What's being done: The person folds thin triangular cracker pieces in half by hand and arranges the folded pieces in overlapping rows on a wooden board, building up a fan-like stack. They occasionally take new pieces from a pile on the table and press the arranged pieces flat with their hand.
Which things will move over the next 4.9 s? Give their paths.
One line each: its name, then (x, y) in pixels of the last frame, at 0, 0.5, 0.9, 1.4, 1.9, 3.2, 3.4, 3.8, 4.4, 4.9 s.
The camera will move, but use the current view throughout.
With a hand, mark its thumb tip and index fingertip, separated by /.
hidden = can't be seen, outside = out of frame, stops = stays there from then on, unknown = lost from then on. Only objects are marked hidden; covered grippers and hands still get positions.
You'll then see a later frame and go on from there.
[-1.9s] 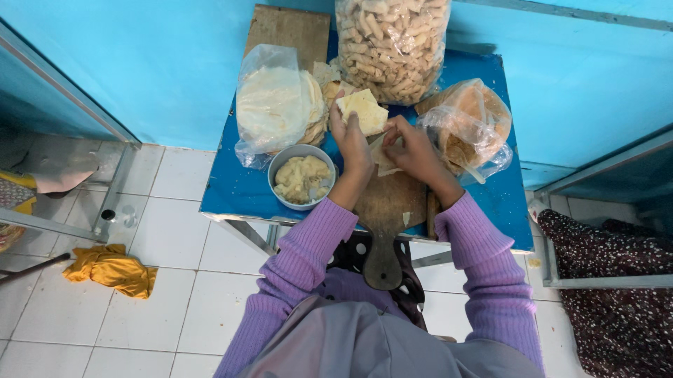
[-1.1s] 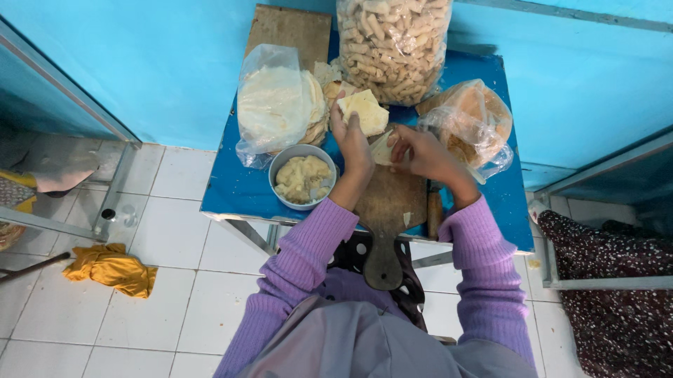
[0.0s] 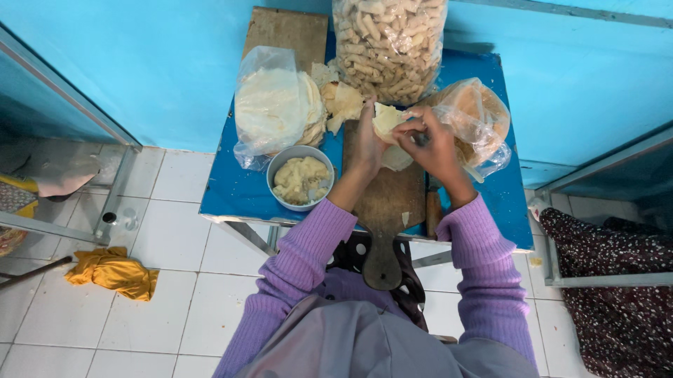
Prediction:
stack of pale wrapper pieces: (387, 122) (392, 128) (364, 112) (366, 112) (384, 119) (371, 115) (368, 113) (370, 114) (393, 126) (400, 131)
thin wrapper piece: hidden (406, 113) (388, 146) (383, 150) (393, 159) (393, 159) hidden hidden hidden hidden
thin wrapper piece: hidden hidden hidden hidden hidden (430, 123) (383, 152) (382, 155) (394, 169) (394, 169)
left hand: (368, 107)/(377, 95) (384, 124)/(374, 94) (357, 116)/(337, 92) (358, 116)/(342, 93) (361, 109)/(368, 94) (363, 114)/(348, 94) (357, 113)/(344, 94) (359, 112)/(348, 93) (366, 106)/(379, 98) (395, 130)/(385, 99)
right hand: (398, 135)/(409, 114) (418, 120)/(434, 95) (407, 140)/(409, 123) (401, 164)/(396, 150) (396, 148)/(404, 131) (431, 116)/(440, 102) (398, 159)/(396, 137) (395, 172)/(388, 153) (395, 147)/(404, 127) (414, 131)/(419, 110)

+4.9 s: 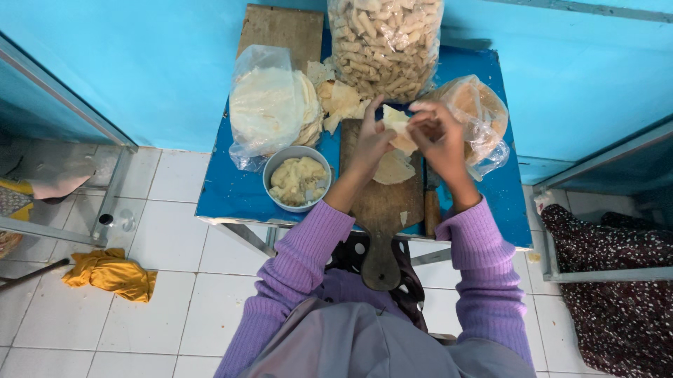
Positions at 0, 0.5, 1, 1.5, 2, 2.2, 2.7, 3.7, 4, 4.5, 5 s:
stack of pale wrapper pieces: (397, 129) (364, 112) (365, 113) (394, 124) (395, 123) (401, 130) (404, 139) (373, 115) (375, 116) (382, 118) (401, 133)
thin wrapper piece: hidden (397, 136) (381, 156) (392, 176) (392, 176) (392, 176) (392, 176) hidden hidden hidden hidden
thin wrapper piece: hidden hidden hidden hidden hidden hidden (406, 125) (383, 159) (384, 165) (390, 179) (395, 184)
left hand: (392, 128)/(382, 97) (352, 115)/(339, 94) (352, 114)/(341, 92) (367, 104)/(383, 95) (377, 105)/(386, 95) (391, 117)/(383, 97) (396, 129)/(383, 93) (356, 112)/(346, 90) (358, 112)/(350, 89) (363, 110)/(360, 90) (385, 114)/(382, 105)
right hand: (411, 129)/(417, 108) (415, 138)/(412, 118) (397, 179)/(387, 160) (398, 150)/(407, 126) (401, 139)/(407, 118) (410, 131)/(416, 108) (418, 130)/(428, 98) (398, 174)/(386, 151) (401, 186)/(383, 164) (409, 188)/(396, 165) (408, 143)/(412, 120)

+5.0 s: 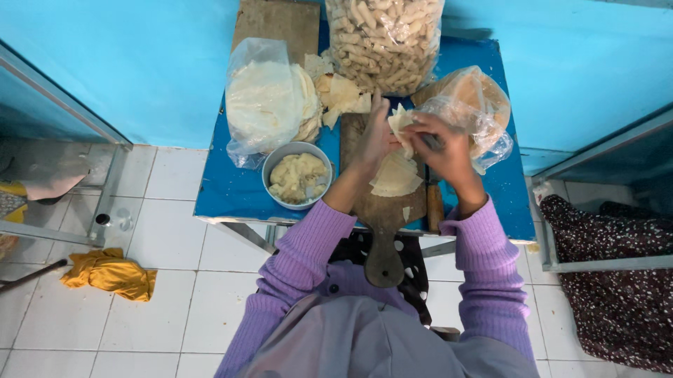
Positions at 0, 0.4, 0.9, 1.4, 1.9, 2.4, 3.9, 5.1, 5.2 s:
stack of pale wrapper pieces: (401, 127) (391, 122) (373, 111) (375, 112) (376, 111) (373, 111) (394, 122) stops
thin wrapper piece: hidden (438, 116) (385, 154) (386, 156) (386, 155) (386, 159) (396, 184) stops
left hand: (385, 108)/(381, 98) (381, 122)/(362, 88) (364, 114)/(342, 85) (366, 113)/(344, 84) (366, 113)/(346, 83) (363, 112)/(344, 83) (371, 105)/(370, 88) (393, 132)/(377, 89) (394, 132)/(377, 88)
right hand: (409, 137)/(413, 113) (450, 113)/(465, 87) (405, 181)/(390, 163) (408, 185)/(390, 164) (401, 185)/(385, 164) (397, 186)/(379, 162) (411, 135)/(426, 114) (400, 149)/(408, 111) (403, 147)/(408, 111)

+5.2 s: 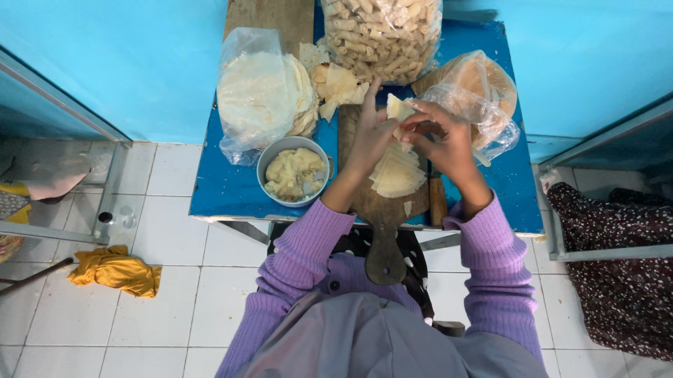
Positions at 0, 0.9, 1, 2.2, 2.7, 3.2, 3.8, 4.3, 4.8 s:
stack of pale wrapper pieces: (400, 113) (400, 116) (402, 121) (352, 215) (339, 226) (364, 227) (370, 219) (368, 217) (367, 226)
wooden-handled knife: (435, 186) (435, 186) (435, 186) (435, 186) (435, 186) (445, 177) (448, 162) stops
thin wrapper piece: hidden hidden hidden (393, 179) (394, 182) (401, 190) stops
left hand: (395, 122)/(376, 77) (399, 128)/(380, 76) (398, 128)/(382, 79) (349, 205)/(339, 169) (336, 218)/(326, 184) (350, 226)/(348, 187) (361, 231)/(353, 187) (364, 236)/(348, 185) (362, 233)/(357, 196)
right hand: (404, 138)/(409, 100) (409, 133)/(412, 104) (415, 127)/(420, 97) (412, 179)/(409, 163) (405, 203)/(399, 184) (440, 210)/(461, 175) (368, 244)/(379, 223) (376, 236)/(381, 219) (376, 245)/(389, 208)

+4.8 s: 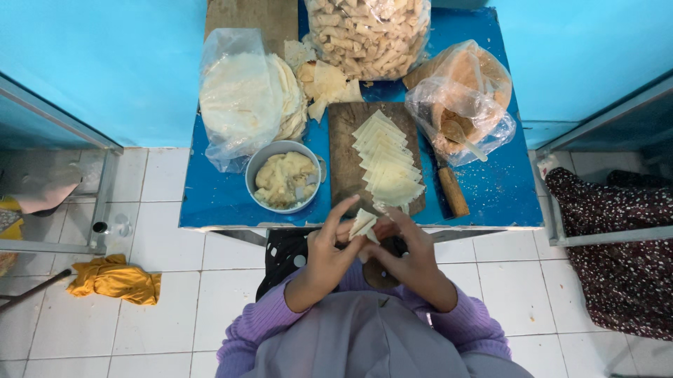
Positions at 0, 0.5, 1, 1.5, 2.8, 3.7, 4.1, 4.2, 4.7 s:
thin wrapper piece: hidden (415, 178) (393, 192) (389, 189) (397, 195) stops
right hand: (374, 244)/(386, 206) (426, 178)/(433, 160) (404, 206)/(399, 187) (393, 204)/(388, 189) (423, 189)/(427, 169) (384, 228)/(394, 210) (375, 230)/(381, 216) (376, 231)/(385, 213) (381, 235)/(393, 206)

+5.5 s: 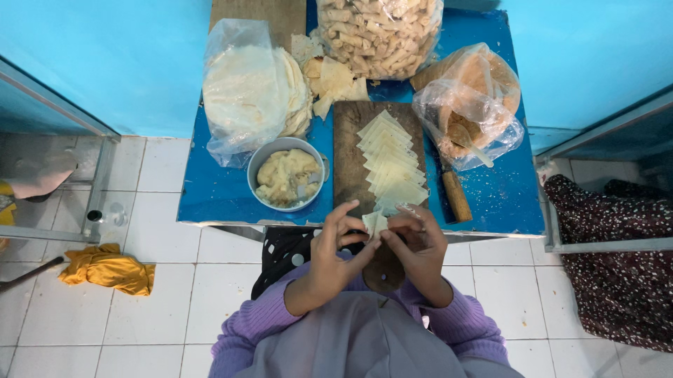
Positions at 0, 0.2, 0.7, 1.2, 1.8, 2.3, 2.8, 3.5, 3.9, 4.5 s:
stack of pale wrapper pieces: (374, 224) (374, 223) (374, 218) (369, 229) (378, 233) (358, 240) (338, 239) (344, 239) (367, 233) (368, 230)
thin wrapper piece: hidden hidden hidden hidden (388, 228) (408, 230) (393, 197) (395, 202) (401, 203) (401, 203)
left hand: (375, 242)/(353, 200) (367, 236)/(350, 200) (359, 232)/(348, 196) (368, 240)/(349, 197) (367, 240)/(359, 206) (337, 243)/(334, 209) (322, 238)/(319, 205) (330, 239)/(327, 208) (365, 243)/(354, 217) (379, 253)/(363, 217)
right hand: (386, 235)/(400, 208) (386, 233)/(400, 205) (384, 231)/(392, 204) (370, 250)/(391, 219) (394, 230)/(402, 197) (417, 226)/(428, 190) (409, 199)/(411, 192) (420, 209)/(414, 202) (373, 258)/(389, 232) (385, 248)/(396, 219)

